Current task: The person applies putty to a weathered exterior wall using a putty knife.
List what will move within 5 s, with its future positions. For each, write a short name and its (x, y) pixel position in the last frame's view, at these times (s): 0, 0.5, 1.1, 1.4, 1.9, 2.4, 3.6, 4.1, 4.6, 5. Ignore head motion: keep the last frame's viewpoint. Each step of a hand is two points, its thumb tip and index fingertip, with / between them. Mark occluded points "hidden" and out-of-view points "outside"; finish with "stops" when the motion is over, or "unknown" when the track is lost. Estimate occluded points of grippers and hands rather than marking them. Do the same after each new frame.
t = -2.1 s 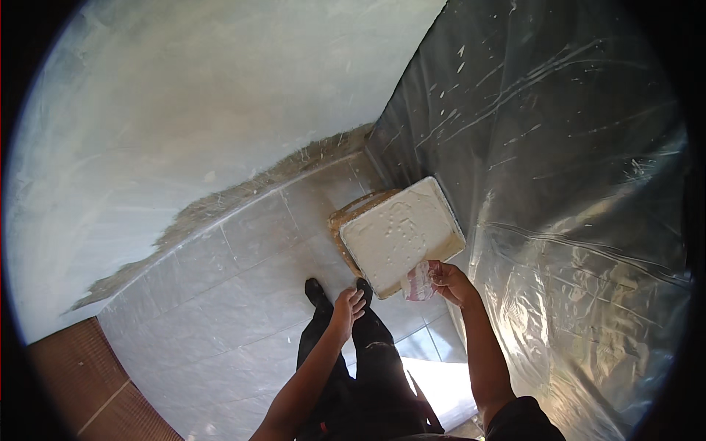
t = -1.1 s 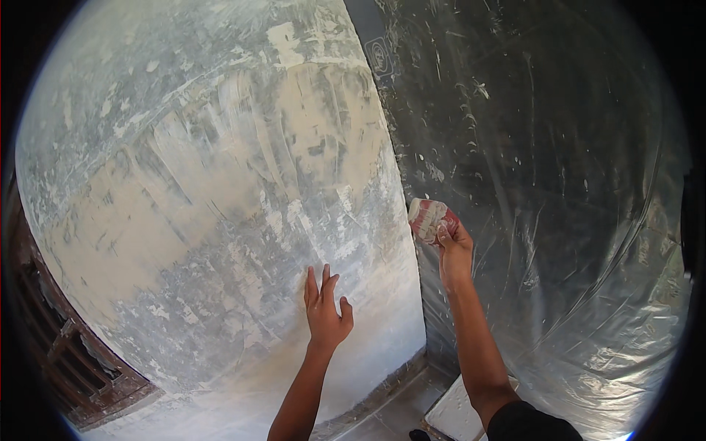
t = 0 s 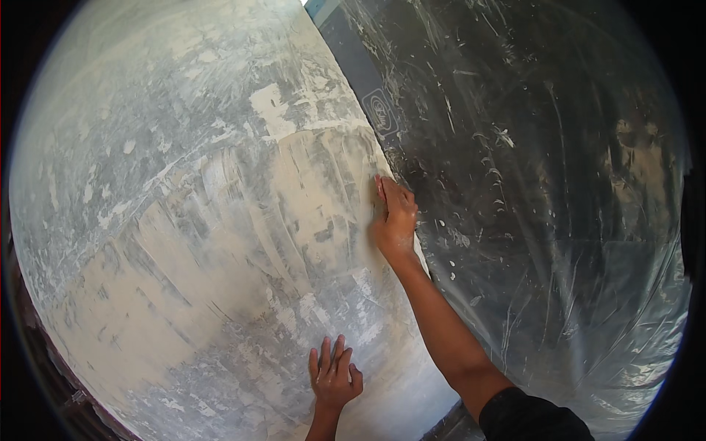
red and white putty scraper: (383, 190) (372, 235) (397, 238) (368, 284) (382, 243) (384, 182) (352, 157) (317, 206) (379, 175) (370, 191)
right hand: (390, 206)/(386, 177) (379, 257)/(371, 227) (400, 259)/(398, 229) (376, 303)/(365, 278) (384, 265)/(384, 231) (381, 209)/(386, 173) (356, 181)/(361, 145) (333, 227)/(321, 191) (379, 200)/(382, 166) (374, 216)/(378, 179)

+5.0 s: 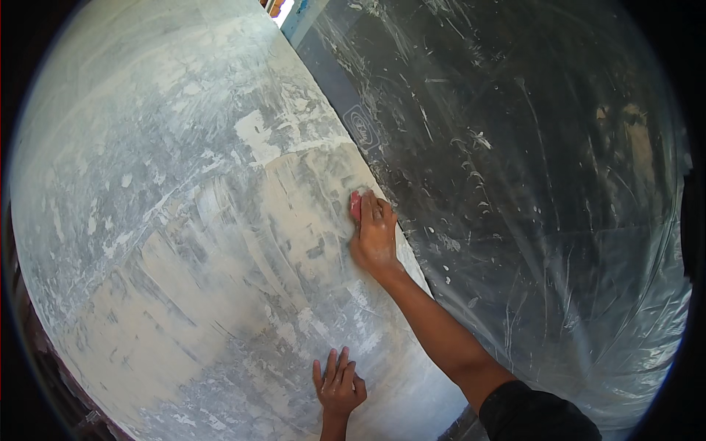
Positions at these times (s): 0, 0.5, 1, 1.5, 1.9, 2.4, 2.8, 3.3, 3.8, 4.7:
red and white putty scraper: (360, 205) (335, 261) (375, 223) (380, 240) (396, 231) (379, 266) (353, 279) (328, 307) (318, 352) (313, 404)
left hand: (352, 375)/(352, 366) (348, 376)/(349, 367) (349, 377)/(349, 368) (352, 378)/(352, 367) (326, 388)/(322, 374) (320, 399)/(319, 386) (309, 404)/(307, 391) (291, 407)/(288, 394) (289, 407)/(286, 396) (286, 409)/(277, 395)
right hand: (365, 228)/(366, 193) (349, 284)/(341, 249) (379, 244)/(381, 211) (380, 262)/(383, 225) (395, 254)/(397, 222) (381, 288)/(387, 255) (352, 305)/(354, 271) (338, 324)/(329, 296) (326, 362)/(309, 343) (333, 404)/(308, 396)

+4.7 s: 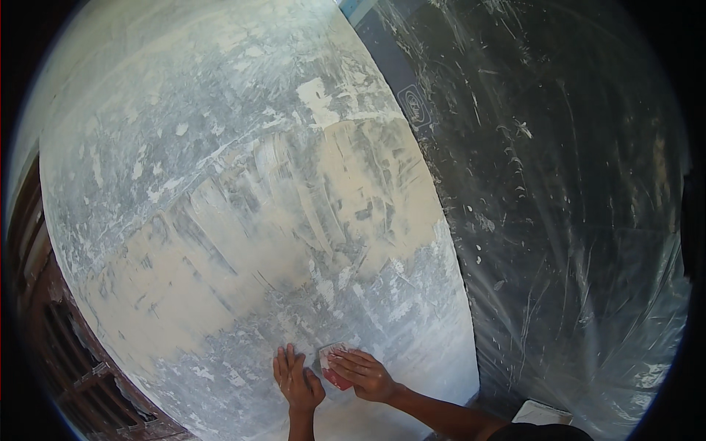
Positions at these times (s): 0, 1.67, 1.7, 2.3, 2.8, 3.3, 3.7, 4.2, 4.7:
red and white putty scraper: (336, 367) (342, 261) (336, 270) (319, 298) (421, 406) (511, 439) outside outside (516, 440)
left hand: (308, 371)/(301, 356) (298, 384)/(299, 374) (299, 384)/(300, 373) (300, 384)/(297, 370) (357, 420)/(347, 403) outside outside outside outside
right hand: (356, 370)/(334, 358) (351, 285)/(340, 256) (347, 286)/(334, 256) (331, 313)/(312, 289) (425, 412)/(422, 400) (518, 438)/(513, 431) outside (554, 440)/(549, 436) outside/(516, 439)

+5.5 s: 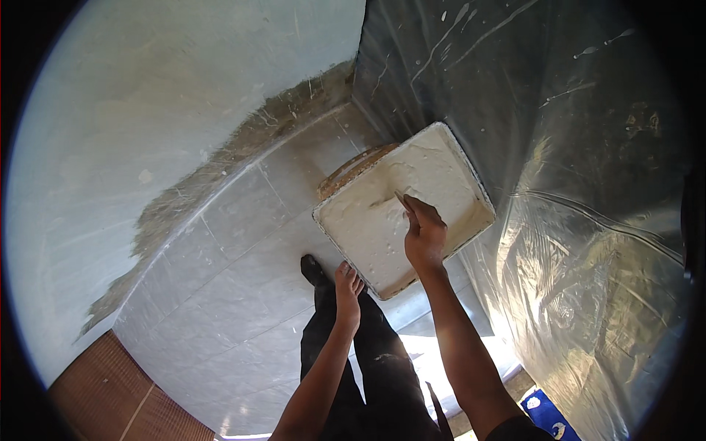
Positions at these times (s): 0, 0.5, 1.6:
red and white putty scraper: (404, 202) (393, 219) (421, 223)
right hand: (410, 211)/(405, 197) (399, 229)/(392, 217) (429, 226)/(427, 214)

